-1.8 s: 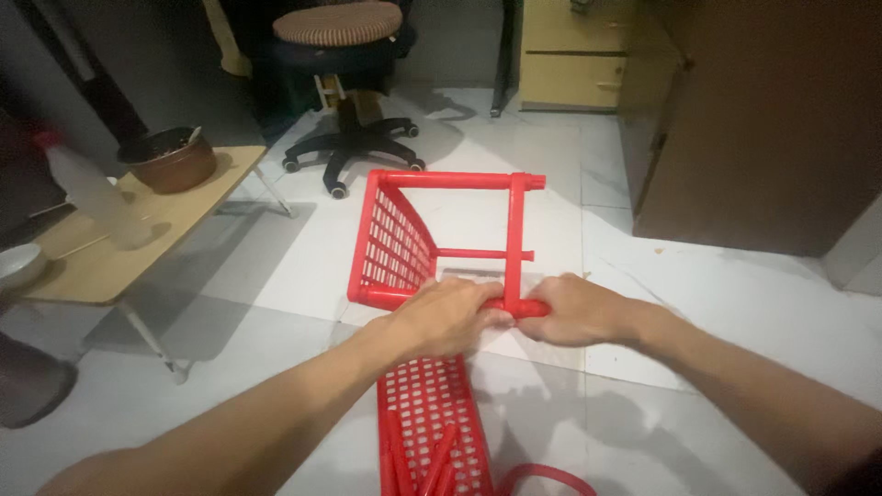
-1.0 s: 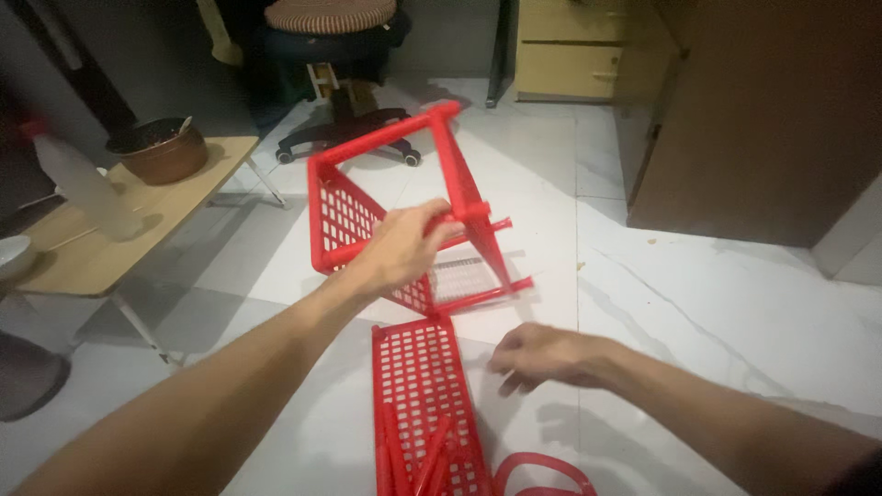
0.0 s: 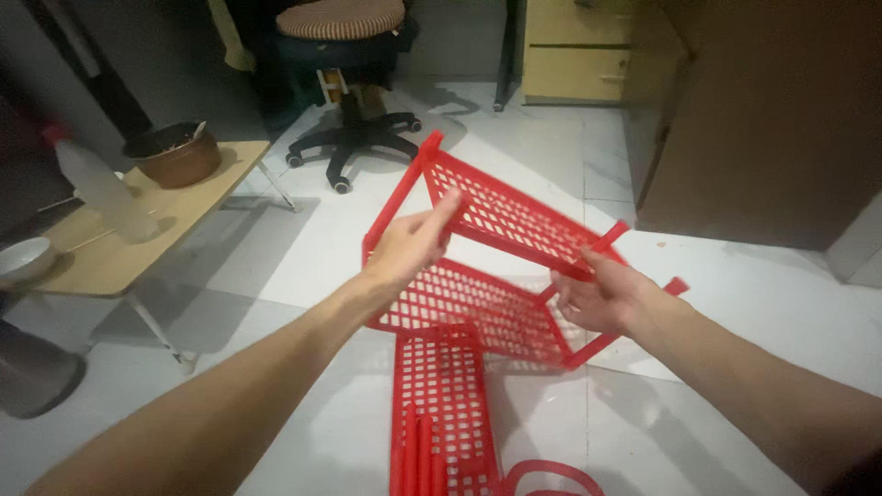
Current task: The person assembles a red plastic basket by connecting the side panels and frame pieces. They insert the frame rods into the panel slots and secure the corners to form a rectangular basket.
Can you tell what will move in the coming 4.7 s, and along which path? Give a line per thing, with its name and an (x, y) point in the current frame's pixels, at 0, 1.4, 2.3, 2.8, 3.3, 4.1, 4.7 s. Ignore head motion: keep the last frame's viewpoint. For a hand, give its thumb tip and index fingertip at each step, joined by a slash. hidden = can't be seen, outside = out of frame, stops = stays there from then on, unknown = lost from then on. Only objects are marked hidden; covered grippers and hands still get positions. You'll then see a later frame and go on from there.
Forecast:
red lattice shelf panel with rods: (462, 306) (466, 320) (398, 225) (413, 233) (391, 247) stops
red lattice shelf panel: (517, 223) (541, 285) (521, 239) (529, 243) (507, 231) stops
red plastic rod: hidden hidden hidden (490, 246) (471, 240) (472, 244) (475, 259)
short red end cap: hidden (375, 161) (486, 255) (534, 317) (537, 296) stops
short red end cap: hidden (474, 103) (522, 130) (567, 182) (531, 163) stops
left hand: (451, 199)/(441, 252) (384, 188)/(365, 163) (479, 276)/(469, 234) (510, 342)/(492, 279) (513, 315)/(501, 290) (501, 320)/(475, 313) (510, 308)/(496, 293)
right hand: (586, 249)/(561, 263) (574, 234)/(575, 229) (539, 229)/(542, 209) (516, 320)/(507, 313) (517, 314)/(516, 304) (523, 321)/(543, 317) (520, 314)/(523, 296)

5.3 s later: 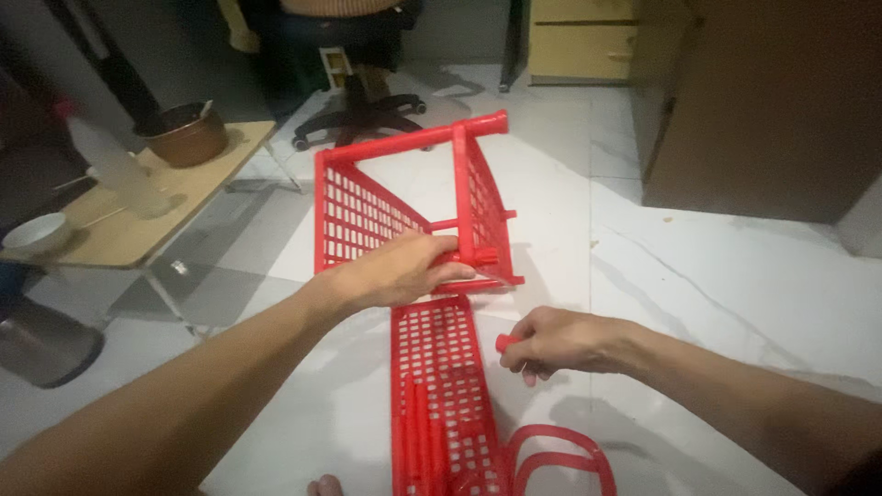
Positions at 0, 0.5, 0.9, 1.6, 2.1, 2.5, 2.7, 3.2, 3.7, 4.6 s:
red lattice shelf panel with rods: (361, 220) (369, 216) (382, 222) (358, 284) (374, 264) (375, 266) (377, 269) (369, 283) (379, 291) (385, 309)
red lattice shelf panel: (480, 204) (485, 212) (494, 240) (491, 278) (493, 293) (498, 298) (500, 298) (487, 282) (482, 252) (501, 270)
red plastic rod: (448, 223) (454, 227) (464, 225) (457, 268) hidden hidden hidden (456, 265) (452, 257) hidden
red plastic rod: hidden hidden hidden (471, 204) (462, 202) (466, 204) (468, 202) (466, 202) (455, 201) (434, 198)
short red end cap: (507, 343) (465, 428) hidden hidden hidden hidden hidden hidden hidden hidden
short red end cap: (489, 124) (507, 139) (526, 175) (523, 225) (515, 267) (521, 273) (526, 276) (559, 284) (492, 378) hidden
left hand: (471, 270)/(457, 263) (470, 286)/(463, 269) (465, 327)/(465, 302) (475, 236)/(451, 195) (480, 270)/(482, 250) (485, 278)/(481, 268) (486, 280)/(490, 265) (463, 245)/(464, 240) (448, 210)/(447, 199) (476, 243)/(469, 235)
right hand: (505, 362)/(515, 370) (524, 308)/(516, 315) (528, 212)/(552, 171) (515, 241)/(522, 229) (512, 282)/(520, 273) (509, 291)/(530, 290) (521, 295)/(534, 297) (548, 311)/(559, 316) (488, 398)/(499, 412) (488, 260)/(501, 251)

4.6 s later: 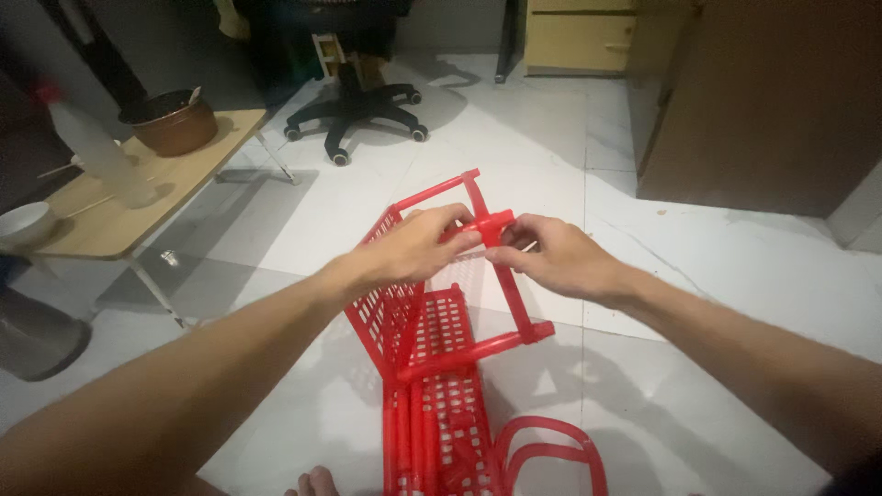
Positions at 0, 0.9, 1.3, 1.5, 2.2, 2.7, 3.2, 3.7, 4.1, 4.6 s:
red lattice shelf panel with rods: (383, 303) (383, 316) (384, 313) (372, 285) (375, 209) (374, 218) (393, 225) (375, 218) (365, 217) (396, 222)
red lattice shelf panel: (502, 265) (507, 276) (512, 276) (514, 272) (505, 196) (489, 152) (518, 157) (519, 198) (520, 205) (527, 215)
red plastic rod: hidden hidden hidden hidden (483, 288) (494, 286) (521, 309) (474, 322) (472, 323) (474, 334)
red plastic rod: (434, 190) (430, 203) (433, 201) (442, 206) (473, 221) (485, 219) (498, 244) (482, 252) (473, 255) (474, 272)
left hand: (476, 236)/(469, 229) (490, 237)/(488, 231) (486, 235)/(483, 226) (485, 249)/(481, 211) (488, 266)/(491, 250) (483, 199)/(477, 183) (505, 205)/(503, 188) (517, 223)/(509, 203) (511, 218)/(497, 207) (426, 208)/(436, 161)
right hand: (489, 253)/(502, 245) (494, 254)/(502, 227) (502, 245)/(506, 222) (512, 227)/(517, 209) (545, 243)/(521, 216) (495, 254)/(505, 202) (526, 233)/(541, 257) (514, 252)/(528, 266) (525, 243)/(535, 255) (534, 235)/(535, 235)

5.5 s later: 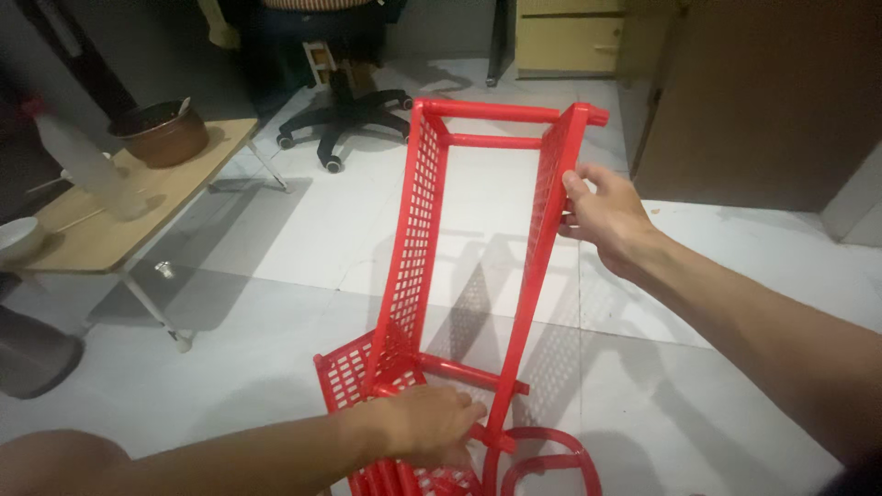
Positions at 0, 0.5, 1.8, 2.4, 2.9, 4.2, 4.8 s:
red lattice shelf panel with rods: (413, 248) (405, 249) (363, 317) (360, 306) (365, 289) (336, 249) (301, 244)
red lattice shelf panel: (543, 241) (536, 254) (494, 292) (494, 290) (496, 273) (506, 232) (485, 347)
red plastic rod: (441, 416) (451, 421) (434, 278) (432, 267) (436, 242) (369, 155) (291, 138)
red plastic rod: (466, 373) hidden (458, 389) (453, 385) (467, 363) (419, 274) (365, 220)
left hand: (466, 470)/(471, 422) (519, 441)/(513, 434) (489, 274)/(484, 264) (495, 263)/(487, 259) (508, 344)/(500, 307) (481, 265)/(466, 255) (416, 200)/(409, 188)
right hand: (570, 175)/(559, 178) (545, 190)/(546, 168) (502, 299)/(495, 287) (493, 299)/(500, 298) (503, 266)/(509, 269) (510, 259)/(511, 257) (491, 436)/(488, 425)

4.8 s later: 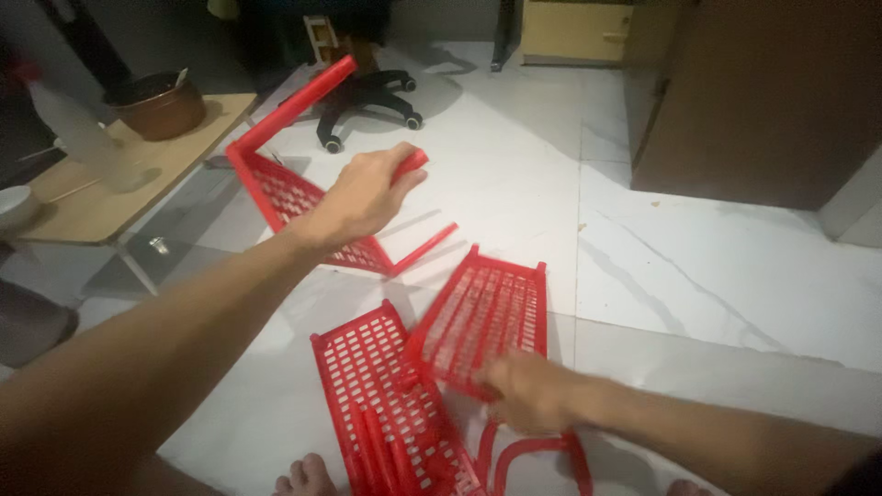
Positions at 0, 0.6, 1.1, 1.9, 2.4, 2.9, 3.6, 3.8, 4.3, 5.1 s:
red lattice shelf panel with rods: (303, 214) (350, 191) (363, 200) (387, 249) (409, 270) (420, 272) (391, 236) (383, 231) (411, 239) (411, 224)
red lattice shelf panel: (485, 324) (509, 373) (526, 389) stops
red plastic rod: (296, 103) (402, 115) (425, 123) (436, 138) (481, 190) (501, 225) (587, 291) (540, 375) (428, 467) (428, 467)
red plastic rod: (369, 193) (414, 235) (437, 249) (492, 271) (505, 326) (485, 365) (489, 249) (485, 223) (515, 245) (526, 247)
left hand: (422, 174)/(415, 162) (472, 244)/(464, 219) (477, 263)/(483, 233) (400, 195)/(332, 132) (415, 226)/(405, 230) (420, 239)/(432, 237) (366, 196)/(364, 186) (351, 192)/(351, 184) (381, 196)/(385, 190) (411, 156)/(396, 170)
right hand: (487, 412)/(484, 402) (574, 477)/(563, 471) (508, 352)/(520, 356) (537, 268)/(539, 252) (519, 226)/(521, 165) (486, 237)/(494, 233) (564, 288)/(585, 313) (533, 370)/(547, 382) (488, 378)/(485, 382) (486, 280)/(490, 249)

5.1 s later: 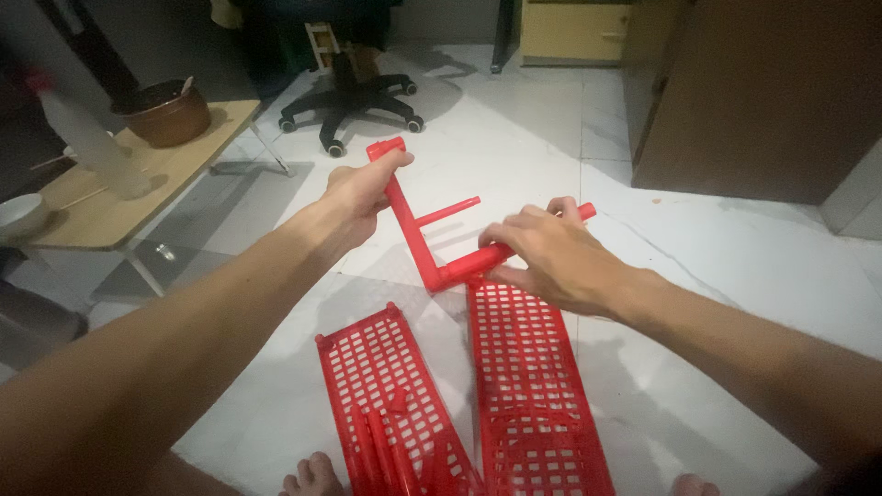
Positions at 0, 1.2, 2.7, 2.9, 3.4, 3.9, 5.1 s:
red lattice shelf panel with rods: (411, 227) (433, 193) (395, 189) (374, 209) (389, 248) (411, 228) (466, 231)
red plastic rod: (521, 244) (504, 244) (546, 316) (513, 381) (440, 422) stops
left hand: (409, 160)/(395, 175) (441, 257)/(430, 224) (413, 250)/(404, 224) (410, 253)/(387, 231) (388, 201)/(367, 200) (331, 124)/(336, 136) (496, 370)/(507, 321)
right hand: (486, 280)/(489, 250) (479, 253)/(472, 227) (515, 307)/(530, 322) (508, 398)/(501, 391) (471, 364)/(481, 343) (529, 315)/(528, 307) (486, 276)/(493, 296)

